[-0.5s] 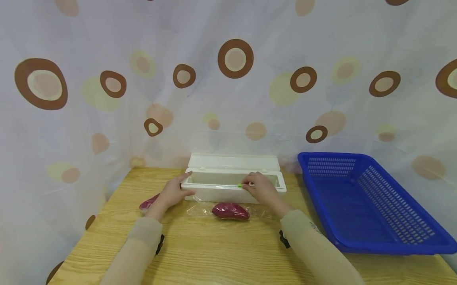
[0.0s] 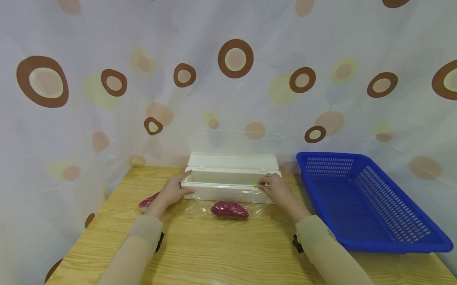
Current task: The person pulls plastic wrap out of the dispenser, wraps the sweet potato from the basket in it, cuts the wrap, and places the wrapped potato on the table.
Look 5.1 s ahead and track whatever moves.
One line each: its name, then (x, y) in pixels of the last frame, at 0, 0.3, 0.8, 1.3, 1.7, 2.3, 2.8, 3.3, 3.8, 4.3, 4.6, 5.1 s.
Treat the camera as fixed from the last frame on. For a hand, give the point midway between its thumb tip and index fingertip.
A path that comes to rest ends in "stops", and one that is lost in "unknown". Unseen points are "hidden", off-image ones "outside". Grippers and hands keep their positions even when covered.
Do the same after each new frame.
green slide cutter: (256, 185) (256, 185) hidden hidden hidden hidden hidden hidden hidden (279, 186) stops
right hand: (262, 184) (262, 184) (257, 183) (258, 184) (261, 184) (272, 184) (273, 184) (279, 184) (277, 183) (271, 186) stops

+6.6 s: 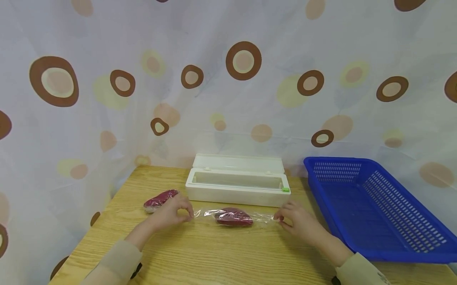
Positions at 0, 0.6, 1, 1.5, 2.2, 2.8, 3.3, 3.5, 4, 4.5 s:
left hand: (199, 215) (195, 213) (195, 214) (203, 204) (234, 211) (236, 219) (237, 218) (234, 218) (218, 218) (210, 217)
right hand: (281, 217) (272, 209) (250, 199) (241, 208) (241, 211) (245, 216) (248, 219) stops

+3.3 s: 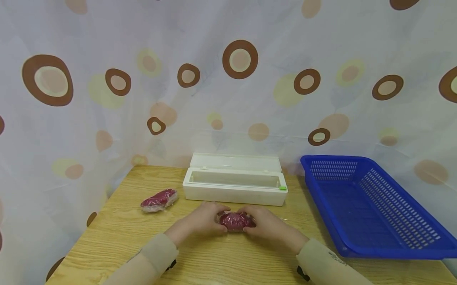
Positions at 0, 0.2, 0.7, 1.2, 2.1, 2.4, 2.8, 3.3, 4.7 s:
left hand: (234, 217) (231, 217) (216, 217) (208, 216) (219, 208) (228, 207) (238, 209) (242, 213) (237, 210)

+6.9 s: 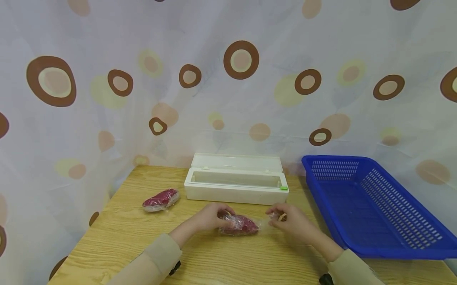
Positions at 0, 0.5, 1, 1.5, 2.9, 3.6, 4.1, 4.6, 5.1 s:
sheet of clear plastic wrap: (245, 224) (242, 222) (239, 223) (238, 224) stops
right hand: (271, 214) (259, 209) (247, 209) (245, 216) (249, 212) (244, 216) (245, 215) (248, 221) (248, 219)

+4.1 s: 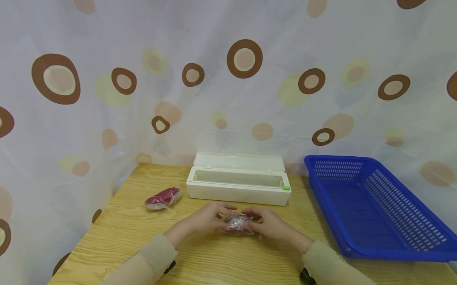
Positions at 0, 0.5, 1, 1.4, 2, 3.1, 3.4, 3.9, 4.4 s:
purple sweet potato: (239, 225) (239, 226) (238, 225) (237, 224) (239, 225) (237, 220) (227, 211) (207, 206) (189, 208)
sheet of clear plastic wrap: (239, 224) (239, 225) (238, 224) (237, 224) (239, 225) (237, 221) (227, 213) (208, 207) (190, 208)
left hand: (240, 217) (239, 219) (239, 217) (237, 218) (239, 221) (238, 217) (229, 209) (210, 205) (195, 207)
right hand: (247, 214) (250, 220) (250, 218) (247, 218) (244, 218) (245, 217) (256, 208) (276, 204) (288, 207)

